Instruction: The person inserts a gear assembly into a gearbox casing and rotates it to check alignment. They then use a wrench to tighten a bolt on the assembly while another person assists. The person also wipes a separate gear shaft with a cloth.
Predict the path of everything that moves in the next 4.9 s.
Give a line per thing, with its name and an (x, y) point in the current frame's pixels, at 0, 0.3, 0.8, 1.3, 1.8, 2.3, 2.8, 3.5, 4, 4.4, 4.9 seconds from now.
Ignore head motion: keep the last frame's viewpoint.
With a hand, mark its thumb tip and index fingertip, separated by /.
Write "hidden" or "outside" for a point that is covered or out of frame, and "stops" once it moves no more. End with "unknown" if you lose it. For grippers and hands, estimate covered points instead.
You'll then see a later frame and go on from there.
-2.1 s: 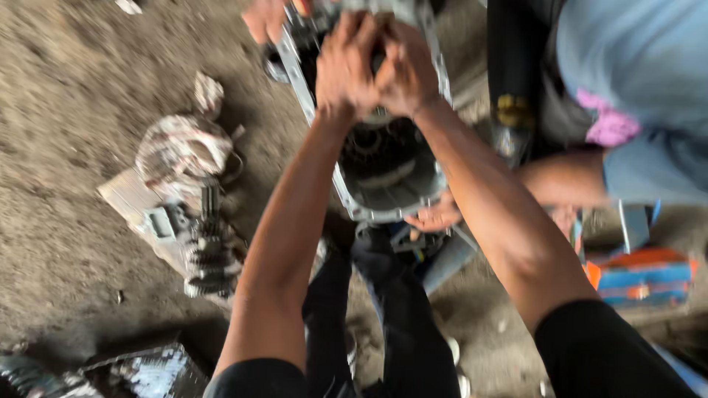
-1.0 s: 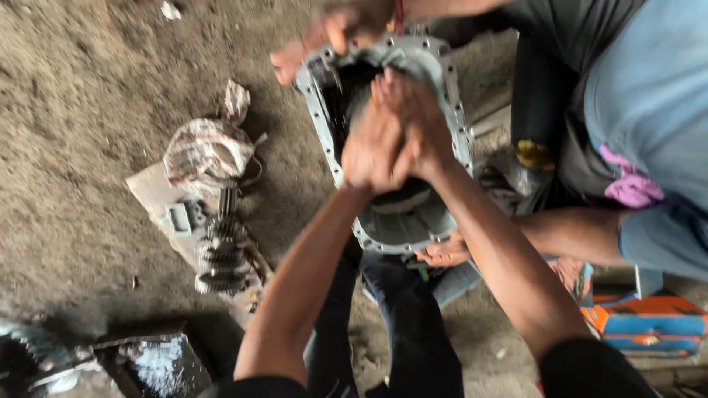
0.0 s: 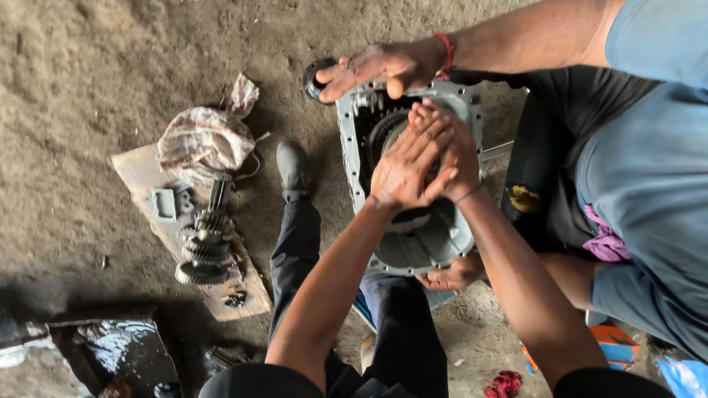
steel gear shaft assembly: (407, 153) (415, 145) (430, 136) (428, 137) (437, 137) (461, 151) (418, 168) (412, 183) (407, 184) (402, 177) (404, 170)
grey metal gearbox casing: (412, 171) (412, 171) (412, 171) (412, 171) (412, 171) (412, 171) (409, 175) (419, 187) (424, 194) stops
left hand: (454, 173)/(447, 132) (452, 190)/(447, 152) (448, 197)/(441, 164) (455, 201)/(449, 170) (456, 201)/(454, 165) (465, 205)/(459, 153) (456, 193)/(467, 136) (453, 164)/(447, 132) (459, 174)/(425, 151) (452, 166)/(416, 151) (455, 157)/(420, 145)
right hand: (418, 148)/(414, 117) (446, 145)/(426, 127) (429, 160)/(420, 131) (430, 157)/(423, 135) (434, 159)/(429, 133) (450, 191)/(485, 154) (423, 192)/(407, 185) (405, 178)/(394, 167) (433, 181)/(423, 169) (435, 178)/(426, 166) (435, 176)/(426, 164)

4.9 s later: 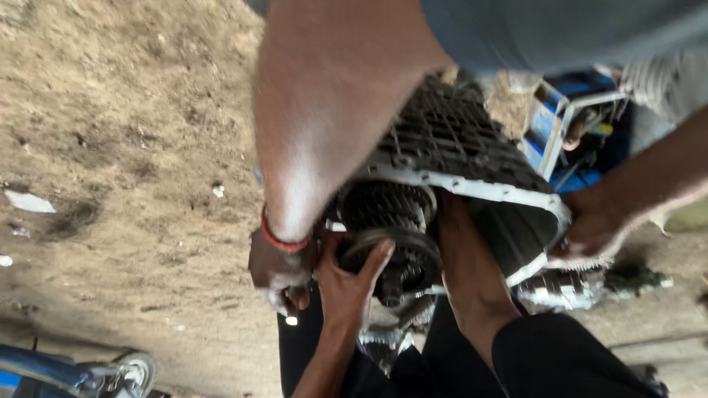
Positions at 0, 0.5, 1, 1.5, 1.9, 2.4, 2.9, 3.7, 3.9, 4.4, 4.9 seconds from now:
steel gear shaft assembly: (389, 243) (387, 231) (390, 233) (384, 224) (390, 221) (379, 221) (376, 226) (391, 221) (392, 219) (383, 222) (394, 208)
grey metal gearbox casing: (442, 193) (437, 185) (437, 192) (425, 193) (414, 185) (418, 187) (413, 188) (422, 183) (425, 181) (413, 181) (423, 172)
left hand: (391, 248)/(364, 241) (389, 238)/(362, 233) (417, 251)/(376, 223) (418, 283)/(384, 207) (361, 260)/(338, 196) (336, 216)/(328, 217) (304, 213)/(304, 211) (345, 202)/(343, 214) (338, 197)/(347, 209) (311, 206)/(317, 209) (348, 210)/(329, 191)
right hand: (447, 133)/(425, 132) (445, 121)/(423, 121) (449, 124)/(426, 122) (460, 129)/(439, 125) (486, 134)/(468, 127) (481, 134)/(466, 124) (475, 150)/(461, 139) (481, 152)/(468, 142) (483, 157)/(470, 148) (478, 159)/(465, 150) (492, 152)/(479, 142)

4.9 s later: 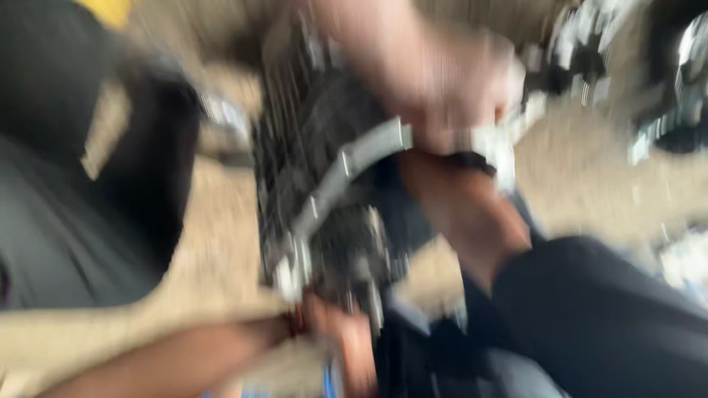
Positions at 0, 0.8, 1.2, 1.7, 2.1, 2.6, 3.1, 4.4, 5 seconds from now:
steel gear shaft assembly: (348, 254) (353, 277) (350, 261) (353, 263) (356, 259) (360, 241) (363, 244) (371, 257) (376, 251)
grey metal gearbox casing: (360, 166) (367, 185) (369, 177) (376, 189) (382, 192) (388, 186) (386, 190) (405, 196) (404, 181)
left hand: (327, 294)/(316, 284) (297, 322)/(318, 297) (298, 296)/(317, 270) (301, 300)/(320, 274) (302, 303)/(320, 274) (307, 294)/(327, 265) (312, 300)/(324, 283) (341, 304)/(278, 293) (340, 305)/(279, 293)
right hand: (370, 71)/(350, 88) (377, 89)/(357, 107) (370, 53)/(349, 76) (375, 71)/(354, 94) (367, 137)/(365, 161) (375, 284)/(387, 264) (373, 307)/(396, 277) (369, 311)/(372, 271) (371, 316)/(372, 273)

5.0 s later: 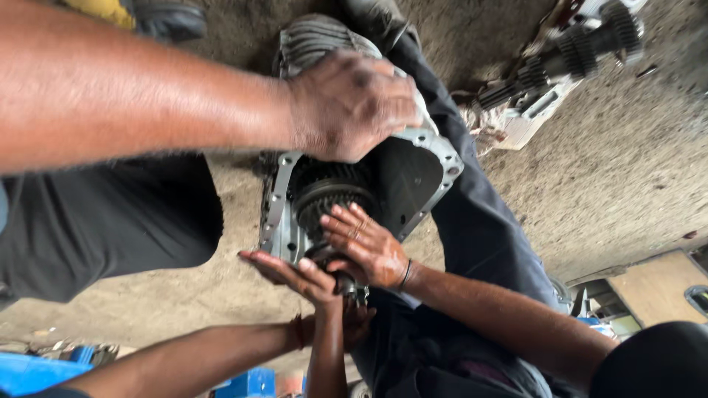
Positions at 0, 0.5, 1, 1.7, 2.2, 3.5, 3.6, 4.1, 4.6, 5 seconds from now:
steel gear shaft assembly: (334, 221) (333, 224) (330, 233) (326, 235) (327, 239) (324, 234) (324, 225) (328, 221) (351, 224) (339, 229)
grey metal gearbox casing: (356, 160) (358, 174) (358, 183) (353, 186) (356, 189) (350, 194) (352, 184) (347, 189) (345, 185) (351, 193)
left hand: (302, 264)/(254, 255) (305, 256)/(254, 256) (302, 257)/(256, 254) (289, 278)/(250, 262) (290, 272)/(251, 255) (307, 267)/(270, 247) (303, 255)/(265, 235) (305, 250)/(260, 242) (302, 255)/(261, 247) (301, 272)/(274, 270)
right hand: (330, 274)/(328, 239) (330, 269)/(331, 235) (330, 264)/(326, 225) (322, 281)/(313, 242) (323, 278)/(311, 240) (334, 266)/(329, 231) (332, 257)/(323, 223) (338, 249)/(331, 209) (345, 236)/(329, 197) (377, 286)/(310, 272)

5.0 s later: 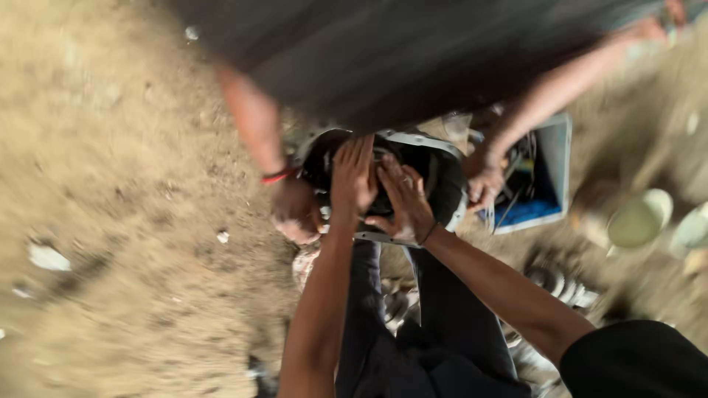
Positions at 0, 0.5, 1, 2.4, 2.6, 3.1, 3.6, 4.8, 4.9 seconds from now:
left hand: (370, 160)/(371, 138) (300, 256)/(300, 241) (262, 233)/(268, 204) (292, 268)/(294, 239) (336, 280)/(336, 259) (352, 260)/(345, 246) (361, 232)/(352, 221) (381, 266)/(379, 256) (384, 252)/(380, 246)
right hand: (368, 221)/(383, 167) (368, 195)/(364, 164) (368, 215)/(353, 179) (411, 196)/(398, 161) (460, 209)/(450, 182) (502, 220)/(489, 202) (393, 200)/(381, 183) (422, 170)/(420, 183) (416, 166)/(413, 177)

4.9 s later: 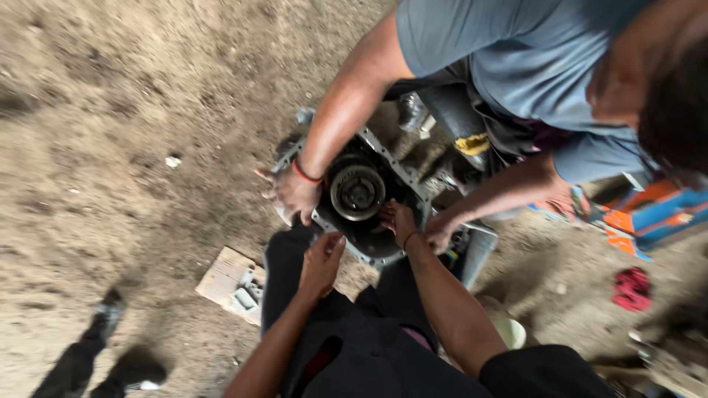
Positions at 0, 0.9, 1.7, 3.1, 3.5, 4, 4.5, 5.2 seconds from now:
left hand: (344, 243)/(340, 238) (345, 160)/(327, 160) (344, 152)/(330, 144) (339, 143)/(332, 134) (345, 139)/(338, 146) (348, 207)/(345, 193) (290, 201)/(280, 196) (302, 185)/(308, 186)
right hand: (392, 199)/(384, 206) (383, 186)/(371, 183) (377, 185)/(367, 187) (373, 182)/(359, 173) (379, 186)/(367, 178) (380, 186)/(369, 180) (377, 185)/(380, 178) (361, 206)/(360, 176)

